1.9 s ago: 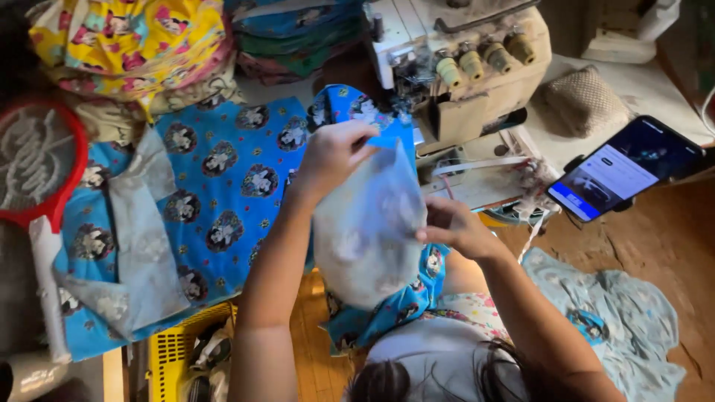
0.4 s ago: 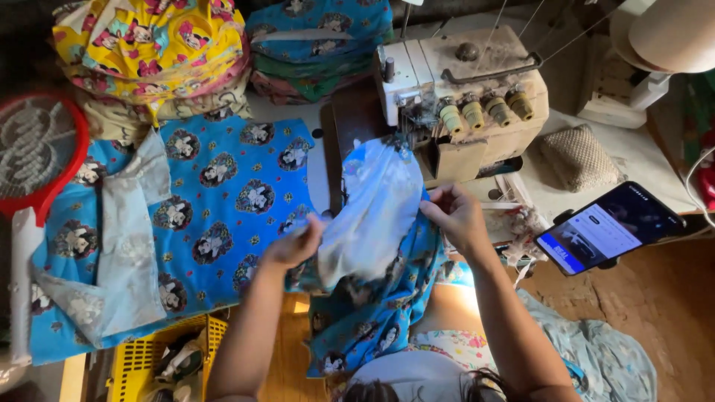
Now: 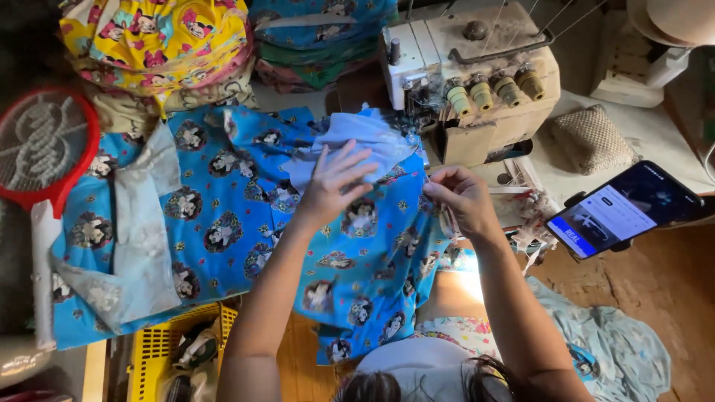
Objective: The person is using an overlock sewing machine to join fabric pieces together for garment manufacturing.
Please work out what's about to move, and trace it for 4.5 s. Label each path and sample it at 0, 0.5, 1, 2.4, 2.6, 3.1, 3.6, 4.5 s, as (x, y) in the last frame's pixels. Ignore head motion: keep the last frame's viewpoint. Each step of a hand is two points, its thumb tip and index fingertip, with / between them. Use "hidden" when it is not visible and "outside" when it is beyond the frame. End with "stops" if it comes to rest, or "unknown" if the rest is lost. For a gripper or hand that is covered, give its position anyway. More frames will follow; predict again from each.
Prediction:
blue cartoon-print shirt body: (357, 240) (382, 253) (358, 234) (353, 235) (334, 214) (338, 188) (288, 236) (390, 227)
blue sleeve piece with pale reverse: (352, 151) (382, 151) (366, 147) (358, 122) (386, 181) (455, 197) hidden hidden
left hand: (373, 192)/(377, 170) (421, 196)/(433, 194) (319, 199)/(321, 180) (391, 144)/(390, 140) (414, 212)/(422, 208) (403, 299)/(386, 280) (300, 373)/(304, 344) (397, 140)/(402, 117)
right hand: (423, 189)/(430, 178) (426, 197)/(426, 194) (414, 205)/(417, 208) (393, 209)/(382, 187) (432, 174)/(415, 173) (378, 257)/(372, 250) (388, 233)/(416, 214) (485, 271)/(487, 266)

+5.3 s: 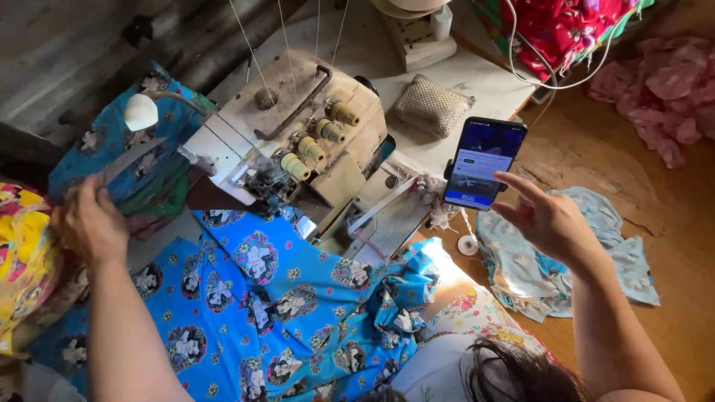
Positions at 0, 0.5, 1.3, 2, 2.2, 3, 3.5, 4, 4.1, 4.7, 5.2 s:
blue cartoon-print shirt body: (307, 296) (307, 296) (307, 296) (307, 296) (307, 296) (307, 296) (307, 296) (323, 353) (325, 351) (333, 340) (322, 312)
blue sleeve piece with pale reverse: (128, 162) (114, 145) outside (372, 360) (346, 363) (340, 392) (294, 309) (305, 287) (302, 275) (281, 264) (243, 251)
left hand: (101, 193)/(97, 172) (69, 182)/(67, 180) outside (353, 393)/(352, 384) (287, 390)/(301, 382) (323, 380)/(321, 366) (255, 249)/(255, 249) (257, 227)/(240, 213) (255, 220)/(237, 208) (244, 272)/(245, 269) (288, 273)/(267, 258)
right hand: (497, 213)/(494, 181) (501, 213)/(500, 171) (496, 218)/(497, 173) (400, 370)/(386, 355) (401, 345)/(398, 334) (370, 387)/(350, 370) (326, 280)/(327, 278) (338, 265)/(344, 261) (338, 255)/(344, 255) (316, 240)/(321, 229) (302, 247)/(308, 236)

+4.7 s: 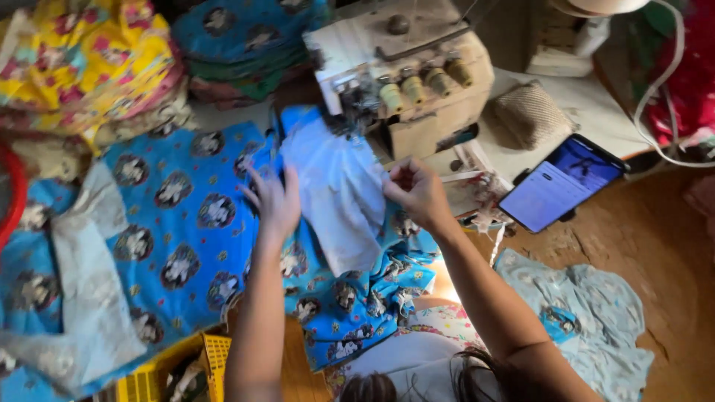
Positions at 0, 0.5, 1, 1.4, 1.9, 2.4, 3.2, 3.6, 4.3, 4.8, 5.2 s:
blue cartoon-print shirt body: (346, 279) (353, 248) (337, 262) (343, 272) (325, 248) (321, 241) (296, 241) (291, 246) (327, 229) (314, 225) (307, 209)
blue sleeve piece with pale reverse: (341, 190) (324, 157) (312, 158) (329, 178) (316, 160) (318, 158) (312, 145) (306, 136) (414, 181) hidden hidden
left hand: (305, 181)/(304, 180) (352, 197)/(342, 173) (354, 201)/(348, 186) (349, 229)/(344, 217) (305, 210)/(323, 193) (288, 206)/(317, 190) (370, 186)/(365, 185) (347, 151)/(345, 154) (372, 264)/(355, 252) (177, 236)/(149, 219) (252, 254)/(251, 250)
right hand: (383, 184)/(391, 177) (370, 183)/(379, 177) (374, 206)/(375, 200) (382, 198)/(385, 203) (369, 209)/(366, 191) (381, 212)/(383, 206) (363, 225)/(376, 234) (339, 232)/(331, 216) (457, 192)/(465, 177) (518, 131)/(523, 141) (360, 229)/(353, 220)

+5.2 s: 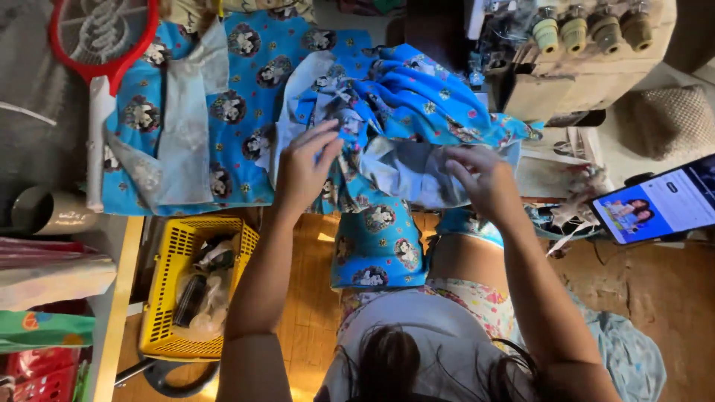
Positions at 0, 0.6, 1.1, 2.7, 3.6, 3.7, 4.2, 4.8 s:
blue cartoon-print shirt body: (397, 128) (387, 153) (400, 158) (573, 168) (387, 235) (387, 235) (393, 236) (406, 220)
left hand: (343, 142)/(341, 140) (344, 132)/(351, 127) (378, 166)/(388, 132) (341, 86)/(338, 86) (376, 126)/(373, 123) (376, 123)/(373, 118) (384, 116)/(384, 114) (422, 87)/(421, 33)
right hand: (447, 162)/(443, 150) (521, 93)/(523, 91) (474, 168)/(483, 154) (551, 144)/(556, 109) (394, 186)/(391, 175) (394, 185)/(391, 174) (397, 185)/(400, 158) (443, 171)/(439, 176)

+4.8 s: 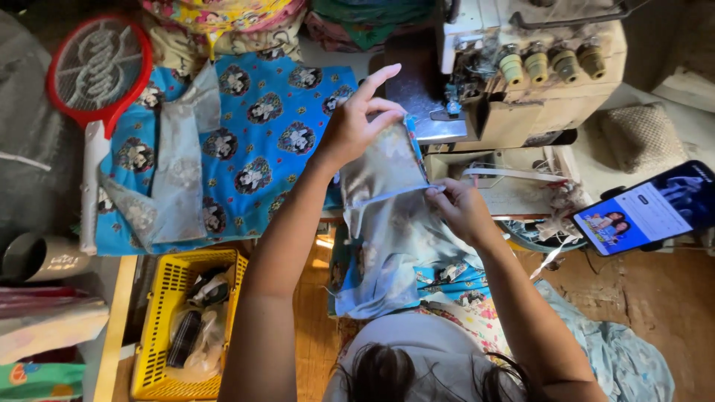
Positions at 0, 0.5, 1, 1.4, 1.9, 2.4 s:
blue cartoon-print shirt body: (397, 240) (421, 238) (430, 199) (437, 195) (395, 181) (410, 183)
left hand: (402, 115)/(397, 68) (470, 145)/(462, 116) (426, 92)/(422, 68) (377, 238)/(369, 239) (301, 199)/(295, 201) (338, 224)/(333, 210)
right hand: (429, 190)/(426, 195) (461, 187)/(460, 181) (467, 156)/(466, 159) (499, 204)/(507, 194) (466, 238)/(471, 236) (511, 245)/(513, 242)

